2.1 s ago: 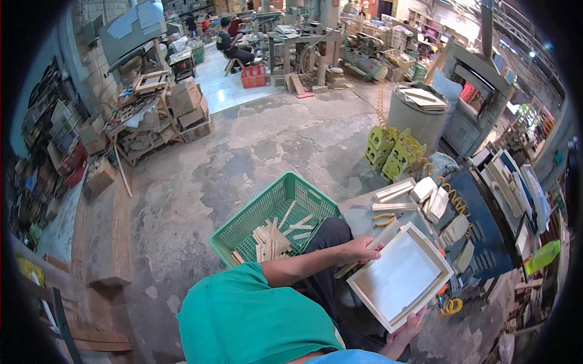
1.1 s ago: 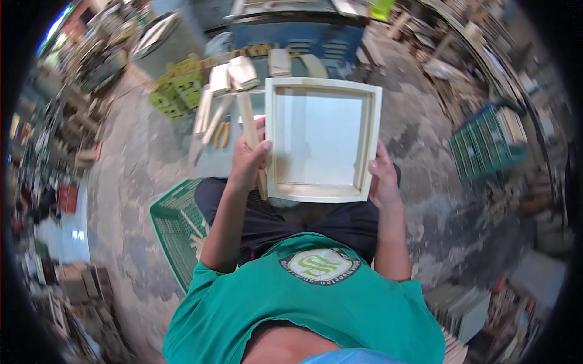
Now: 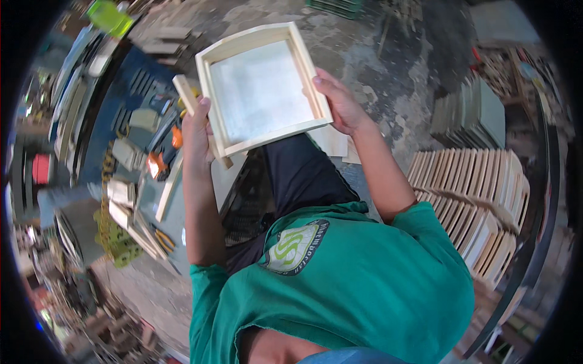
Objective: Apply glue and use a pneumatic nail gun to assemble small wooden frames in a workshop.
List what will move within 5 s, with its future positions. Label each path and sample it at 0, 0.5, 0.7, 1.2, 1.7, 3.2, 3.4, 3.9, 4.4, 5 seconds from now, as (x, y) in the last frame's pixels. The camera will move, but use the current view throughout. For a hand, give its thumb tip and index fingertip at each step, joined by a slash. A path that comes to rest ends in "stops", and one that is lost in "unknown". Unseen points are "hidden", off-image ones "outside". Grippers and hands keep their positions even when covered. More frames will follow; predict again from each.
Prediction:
wooden tray with white base: (263, 89) (357, 98) (421, 114) (495, 246) (483, 242) hidden hidden hidden hidden hidden
narrow wooden strip: (201, 121) (314, 85) (301, 107) (299, 104) (297, 105) (220, 236) (195, 255) (151, 225) (147, 233) (147, 233)
left hand: (207, 96)/(217, 95) (310, 69)/(310, 70) (300, 87)/(302, 92) (295, 89)/(296, 92) (292, 90)/(293, 93) (219, 210)/(221, 210) (189, 235)/(187, 236) (154, 211)/(146, 205) (225, 154)/(211, 146) (224, 138)/(209, 130)
right hand: (314, 78)/(303, 69) (379, 122)/(376, 124) (431, 145)/(427, 144) (499, 265)/(495, 265) (491, 261)/(488, 262) (262, 222)/(255, 215) (259, 216)/(250, 208) (270, 168)/(259, 153) (267, 179)/(255, 151) (271, 183)/(255, 152)

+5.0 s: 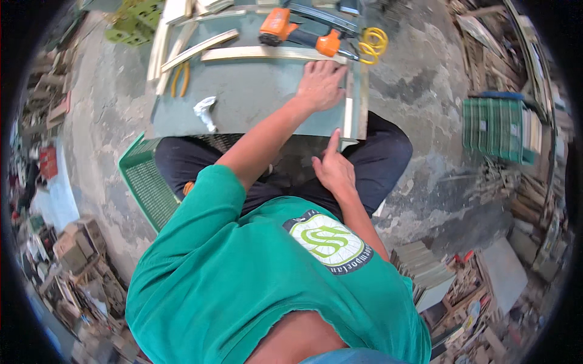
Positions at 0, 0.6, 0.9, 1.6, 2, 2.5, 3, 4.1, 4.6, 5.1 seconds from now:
small metal cutter blade: hidden hidden (155, 97) (392, 107) (375, 78) (373, 77) (367, 75) stops
left hand: (344, 92)/(346, 72) (180, 88)/(176, 88) (160, 107)/(158, 110) (341, 91)/(339, 84) (338, 105)/(340, 96) (306, 102)/(304, 97) stops
right hand: (318, 163)/(343, 133) (324, 154)/(347, 128) (313, 152)/(321, 132) (376, 96)/(375, 91) (364, 73)/(368, 70) (365, 75)/(368, 72) stops

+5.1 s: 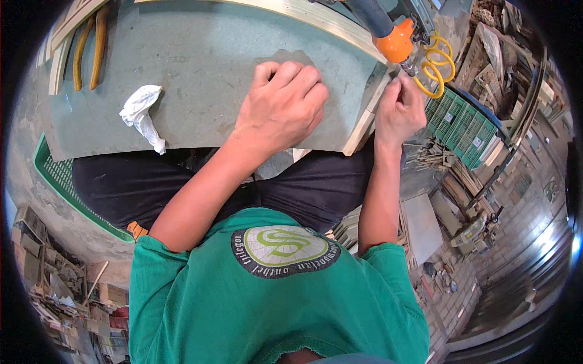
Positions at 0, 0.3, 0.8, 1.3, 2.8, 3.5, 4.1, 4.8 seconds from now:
small metal cutter blade: (395, 76) (393, 76) (393, 76) (391, 83) (389, 71) (381, 123) (378, 114) hidden
left hand: (313, 101)/(312, 98) (313, 102)/(312, 98) (315, 101)/(313, 98) (313, 102)/(313, 100) (313, 92)/(313, 88) (377, 79)/(387, 58) (358, 94)/(375, 65) (358, 104)/(380, 73)
right hand: (397, 83)/(401, 77) (394, 82)/(398, 76) (393, 81)/(398, 77) (393, 91)/(396, 85) (388, 77)/(390, 73) (384, 126)/(385, 120) (383, 120)/(385, 111) (391, 128)/(393, 120)

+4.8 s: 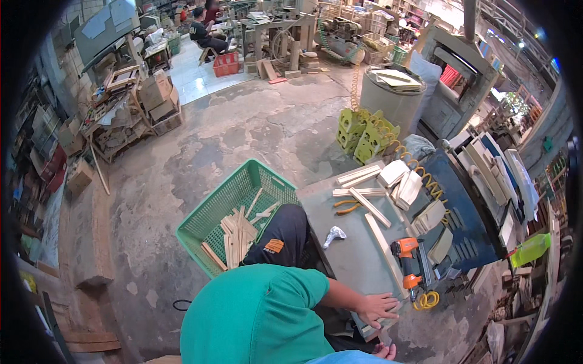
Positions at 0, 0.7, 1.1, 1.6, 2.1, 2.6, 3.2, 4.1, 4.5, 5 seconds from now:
small metal cutter blade: hidden hidden hidden hidden hidden hidden (382, 347) (374, 342) (370, 334) (368, 336)
left hand: (377, 327)/(397, 313) (390, 330)/(402, 313) (403, 322)/(405, 310) (387, 330)/(389, 320) (364, 341)/(370, 332) (366, 337)/(369, 331) (362, 338)/(366, 333) (349, 339)/(354, 338) (361, 281)/(362, 278) (362, 275)/(362, 271)
right hand: (389, 345)/(392, 343) (390, 352)/(394, 348) (386, 356)/(390, 353) (387, 353)/(390, 351) (388, 349)/(393, 346) (381, 354)/(386, 352) (389, 350)/(390, 348) (374, 341)/(379, 341) (368, 335)/(372, 335) (365, 338)/(369, 338)

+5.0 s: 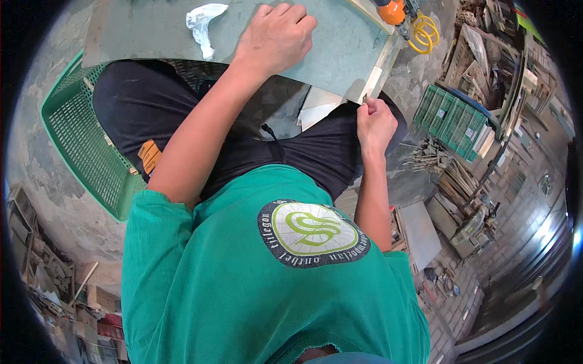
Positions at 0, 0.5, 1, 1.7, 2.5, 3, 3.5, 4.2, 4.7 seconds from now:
small metal cutter blade: (365, 99) (367, 101) (367, 98) (366, 100) (365, 101) (351, 119) (365, 103) stops
right hand: (365, 105)/(368, 100) (366, 106)/(368, 101) (367, 104)/(370, 99) (368, 104)/(370, 100) (368, 106)/(370, 103) (358, 118)/(359, 116) (365, 108)/(368, 106) stops

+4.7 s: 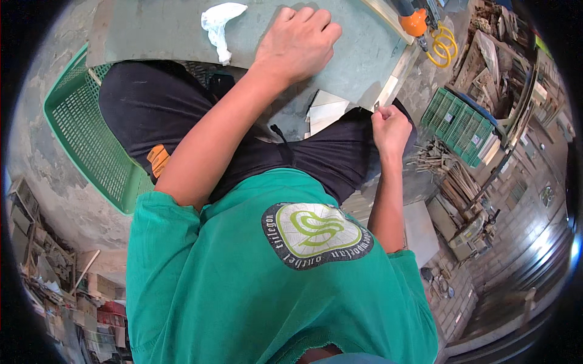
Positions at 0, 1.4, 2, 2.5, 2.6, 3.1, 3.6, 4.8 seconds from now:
small metal cutter blade: (377, 107) (377, 108) (369, 135) (369, 152) (371, 153) (353, 116) (348, 101) (350, 106)
left hand: (325, 41)/(326, 37) (329, 42)/(327, 38) (323, 39)/(325, 35) (344, 109)/(351, 104) (346, 114)/(353, 110) (345, 112)/(343, 106) (348, 100)/(346, 94) (338, 117)/(338, 110)
right hand: (378, 113)/(380, 111) (382, 113)/(382, 112) (374, 137)/(374, 131) (377, 149)/(373, 148) (379, 149)/(374, 148) (353, 122)/(357, 109) (342, 104)/(337, 104) (346, 107)/(343, 107)

